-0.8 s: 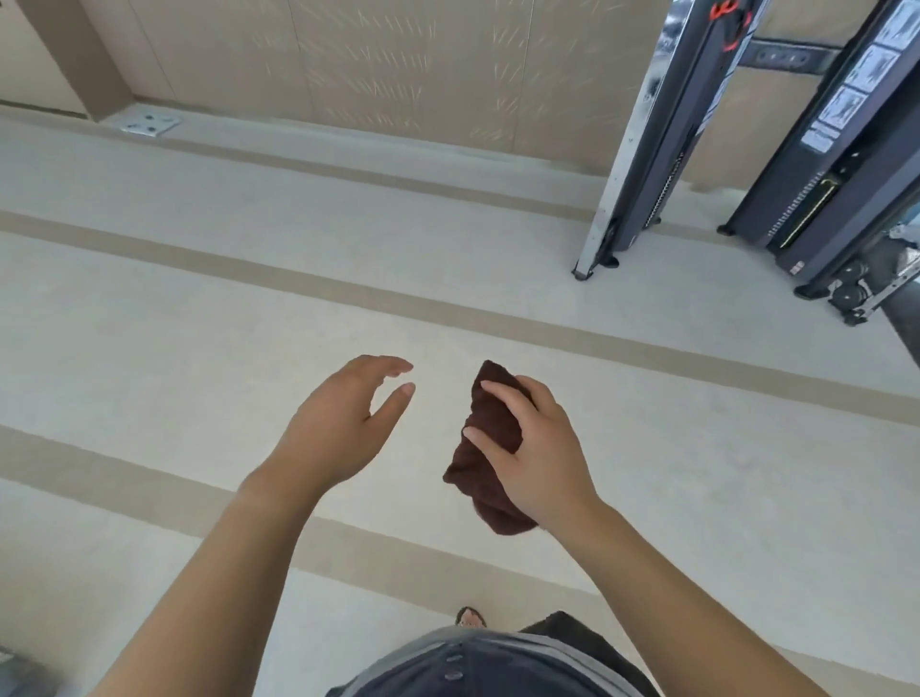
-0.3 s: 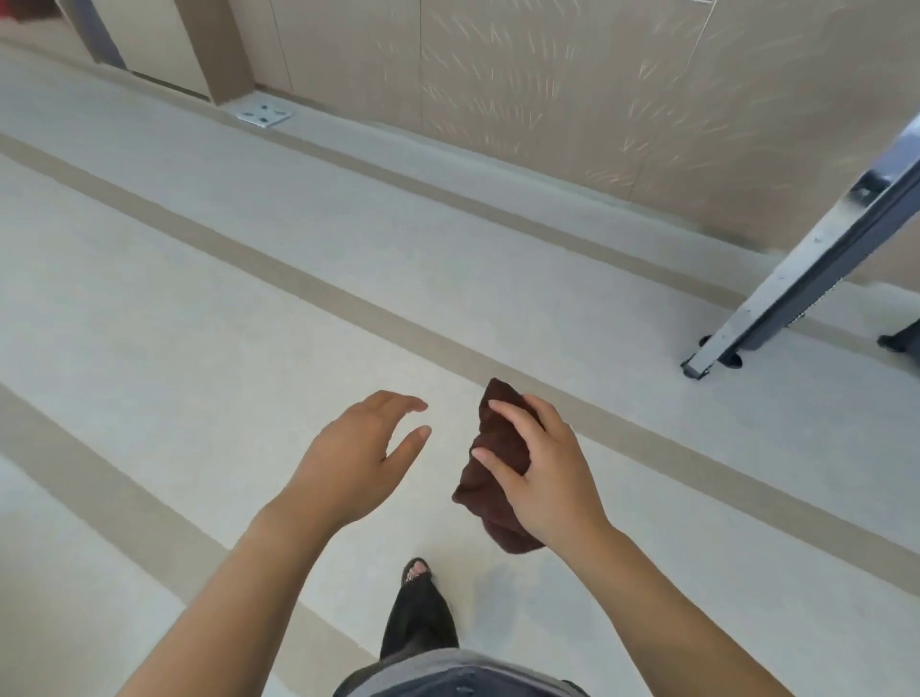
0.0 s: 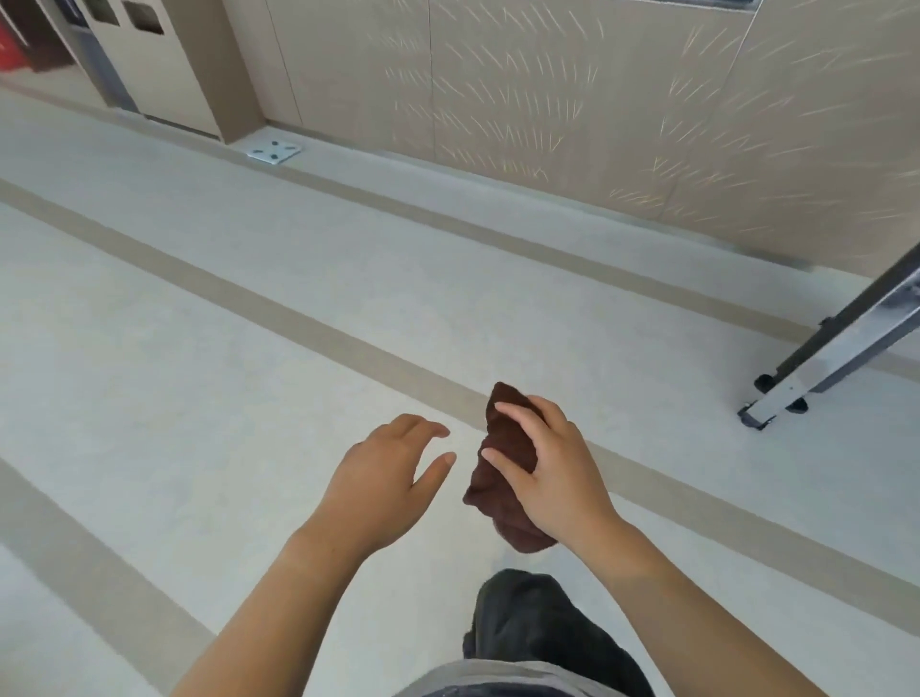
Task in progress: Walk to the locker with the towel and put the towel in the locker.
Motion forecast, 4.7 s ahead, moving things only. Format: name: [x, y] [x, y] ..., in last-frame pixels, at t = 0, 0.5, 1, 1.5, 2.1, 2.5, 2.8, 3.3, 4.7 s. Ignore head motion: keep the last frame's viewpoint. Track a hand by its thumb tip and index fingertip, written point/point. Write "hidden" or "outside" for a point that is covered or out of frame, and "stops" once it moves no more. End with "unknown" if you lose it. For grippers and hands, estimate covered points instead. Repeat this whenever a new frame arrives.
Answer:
dark brown towel: [506, 467] [400, 202] [299, 112] [291, 68] [233, 27] [193, 1] outside outside outside
left hand: [451, 452]/[449, 427] [349, 193]/[351, 194] [259, 101]/[262, 105] [265, 60]/[267, 64] [214, 20]/[215, 24] outside outside outside outside
right hand: [487, 446]/[494, 402] [388, 190]/[390, 171] [289, 104]/[288, 92] [283, 61]/[286, 54] [226, 21]/[226, 15] outside outside outside outside

